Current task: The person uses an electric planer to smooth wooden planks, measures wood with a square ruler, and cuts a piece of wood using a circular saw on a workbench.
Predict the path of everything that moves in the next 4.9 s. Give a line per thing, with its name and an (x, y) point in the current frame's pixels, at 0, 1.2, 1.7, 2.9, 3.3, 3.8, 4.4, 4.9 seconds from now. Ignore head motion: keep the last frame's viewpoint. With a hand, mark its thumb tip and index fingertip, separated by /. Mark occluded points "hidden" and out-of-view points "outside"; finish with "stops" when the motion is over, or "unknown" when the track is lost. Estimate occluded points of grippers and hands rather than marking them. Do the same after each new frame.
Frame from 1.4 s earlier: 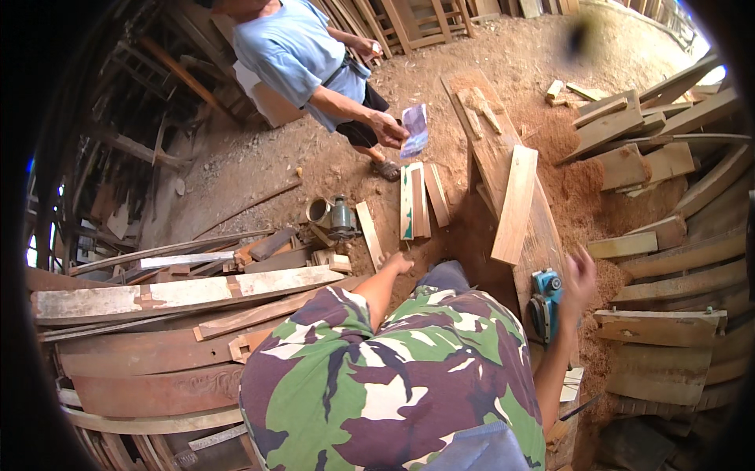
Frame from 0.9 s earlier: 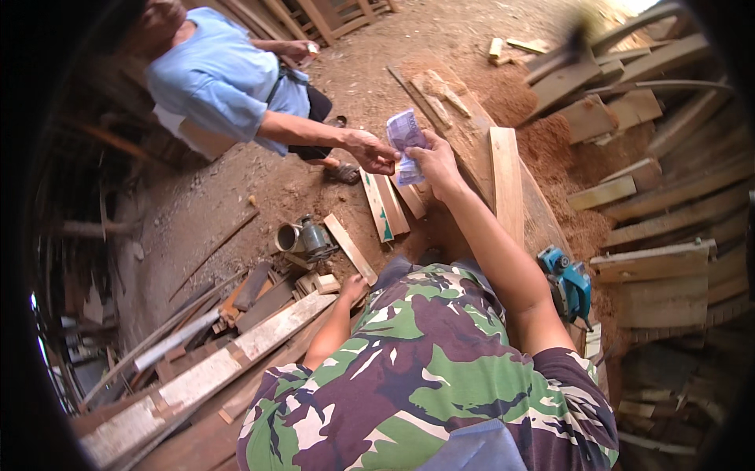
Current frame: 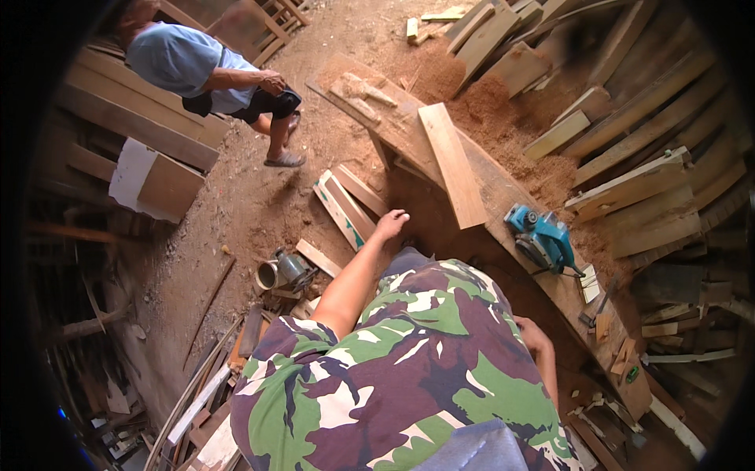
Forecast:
short pale wooden plank: (453, 165) (453, 165) (450, 161) (439, 165) (434, 160) (435, 176) (423, 144) (432, 144)
left hand: (404, 215)/(399, 210) (430, 215)/(425, 212) (468, 200)/(425, 187) (412, 153)/(440, 167) (418, 142)/(445, 156) (446, 167)/(440, 179) (402, 151)/(416, 130) (445, 142)/(448, 132)
right hand: (509, 333)/(503, 324) (503, 310)/(504, 305) (507, 308)/(507, 299) (503, 299)/(506, 293) (498, 302)/(503, 293) (512, 309)/(509, 302) (547, 285)/(549, 273) (544, 249)/(559, 232)

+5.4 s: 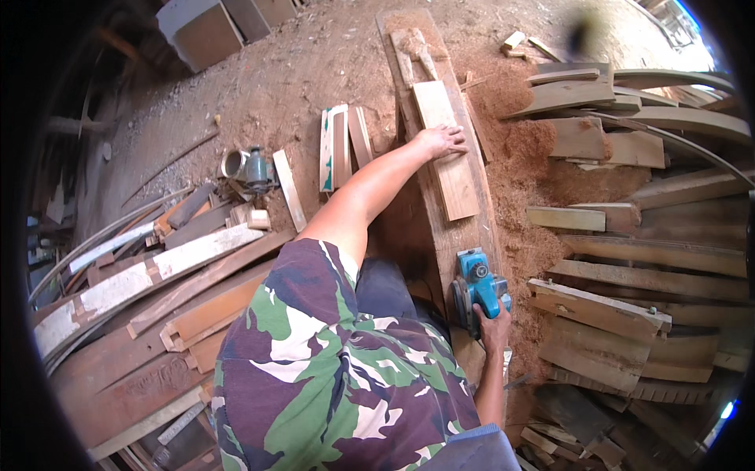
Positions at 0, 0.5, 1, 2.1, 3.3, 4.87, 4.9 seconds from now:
short pale wooden plank: (447, 153) (448, 141) (429, 91) stops
blue electric planer: (479, 291) (466, 242) (450, 173) (475, 189) (475, 191) (435, 95) (442, 92)
left hand: (450, 150)/(465, 148) (419, 142)/(448, 127) (371, 172)/(378, 147) (428, 133)/(421, 119) (430, 134)/(421, 119) (396, 107)/(397, 95) (396, 102)/(398, 89)
right hand: (476, 306)/(487, 302) (469, 256)/(481, 246) (458, 180)/(465, 162) (485, 206)/(491, 181) (482, 210)/(492, 184) (450, 75)/(457, 71) (451, 71)/(456, 69)

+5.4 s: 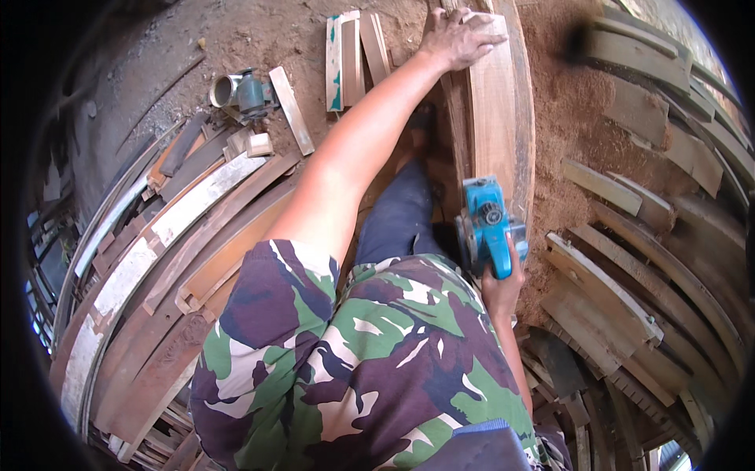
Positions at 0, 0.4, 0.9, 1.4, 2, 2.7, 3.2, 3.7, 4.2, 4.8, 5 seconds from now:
short pale wooden plank: (493, 106) (492, 103) (492, 103) (492, 103) (492, 103) (493, 93) (526, 69) (526, 69) (528, 177) (476, 186) (490, 183)
blue electric planer: (490, 228) (484, 105) (493, 45) (510, 193) (505, 30) (493, 191) (483, 32) (512, 128) (507, 251) (504, 251) (512, 250)
left hand: (490, 47)/(500, 39) (450, 10)/outside (429, 59)/(425, 42) (472, 72)/(457, 46) (459, 68)/(455, 44) (485, 56)/(494, 44) (381, 81)/(384, 68) (381, 102)/(372, 85) (495, 125)/(440, 84) (438, 120)/(412, 102) (442, 116)/(420, 108)
right hand: (493, 256)/(508, 227) (494, 121)/(505, 93) (510, 30)/(516, 21) (514, 228)/(531, 201) outside (495, 227)/(512, 195) (489, 55)/(500, 32) (505, 125)/(521, 121) (498, 242)/(502, 246) (500, 238)/(505, 237) (504, 234)/(509, 233)

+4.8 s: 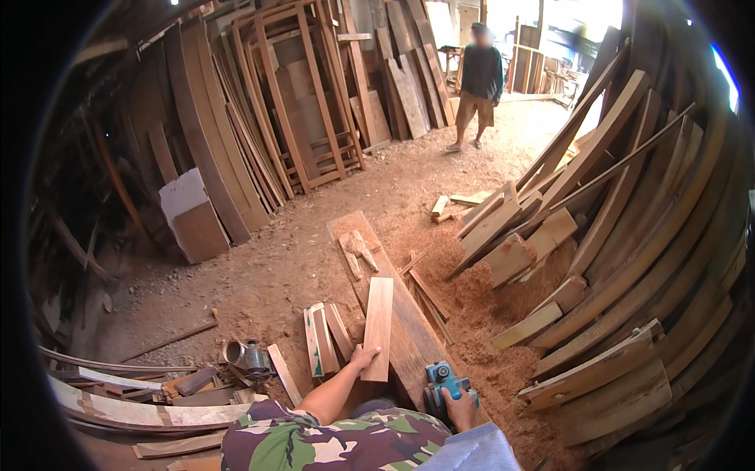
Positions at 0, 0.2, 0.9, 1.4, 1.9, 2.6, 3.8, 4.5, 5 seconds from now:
short pale wooden plank: (377, 329) (386, 328) (398, 325) (405, 341) (406, 323) (395, 329) (406, 314) (406, 315) (401, 324)
metal square ruler with black handle: hidden hidden (554, 464) (554, 464) outside outside (549, 345) (515, 275) (502, 271)
left hand: (383, 348)/(367, 347) (385, 346)/(374, 350) (382, 347)/(365, 335) (376, 348)/(376, 344) (391, 348)/(388, 340) (396, 353)/(387, 336) (411, 327)/(401, 265) (400, 337)/(394, 273) (392, 340)/(389, 277)
right hand: (445, 390)/(456, 394) (448, 387)/(458, 391) (629, 398)/(645, 392) outside outside outside (574, 356)/(574, 359) (544, 296)/(559, 299) (529, 294)/(547, 293)

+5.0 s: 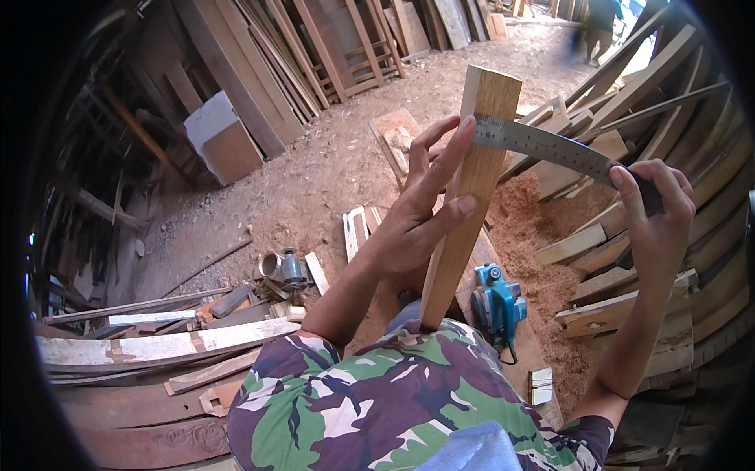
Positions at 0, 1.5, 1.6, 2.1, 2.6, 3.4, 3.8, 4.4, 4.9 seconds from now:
short pale wooden plank: (472, 194) (460, 192) (460, 195) (434, 265) (438, 262) (430, 255) stops
metal square ruler with black handle: (572, 155) (535, 141) (534, 144) (521, 220) (487, 270) (457, 266) (449, 265) (448, 264) (443, 261)
left hand: (471, 203)/(471, 125) (459, 201)/(454, 126) (460, 200)/(452, 126) (435, 221)/(429, 210) (422, 259)/(440, 266) (428, 293)/(430, 281) (430, 297)/(431, 284) stops
right hand: (617, 168)/(632, 174) (598, 153)/(613, 159) (597, 154)/(611, 160) (564, 230)/(571, 240) (521, 290)/(531, 296) (504, 295)/(516, 297) stops

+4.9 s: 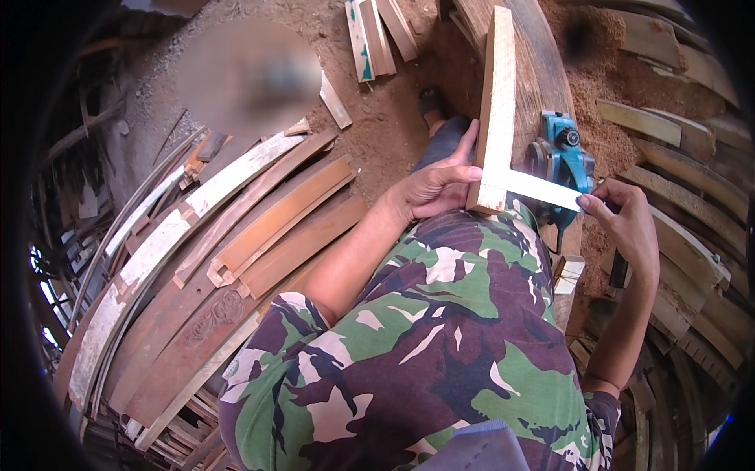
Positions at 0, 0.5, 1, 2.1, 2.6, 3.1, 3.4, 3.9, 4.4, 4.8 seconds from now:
short pale wooden plank: (495, 111) (498, 111) (492, 109) (474, 86) (483, 22) (492, 16) (503, 17) stops
blue electric planer: (560, 166) (560, 166) (560, 166) (560, 166) (547, 158) (547, 160) (557, 167) (562, 144) (556, 111) (546, 59)
metal square ruler with black handle: (554, 194) (556, 193) (633, 194) (590, 403) (590, 403) (590, 403) (590, 403) (590, 403) hidden hidden
left hand: (478, 174)/(480, 126) (482, 176)/(478, 128) (494, 144)/(482, 121) (486, 83)/(496, 95) (490, 58)/(469, 36) (504, 100)/(524, 63) (544, 149)/(565, 123) (564, 124)/(556, 87) (494, 88)/(499, 64) (490, 97)/(501, 69)
right hand: (581, 200)/(592, 207) (582, 201)/(594, 208) (626, 210)/(622, 221) (582, 295)/(589, 301) (555, 172)/(571, 168) (542, 172)/(553, 172) (545, 183)/(558, 180) (545, 159)/(564, 159) (563, 130)/(576, 107) (555, 72)/(565, 52)

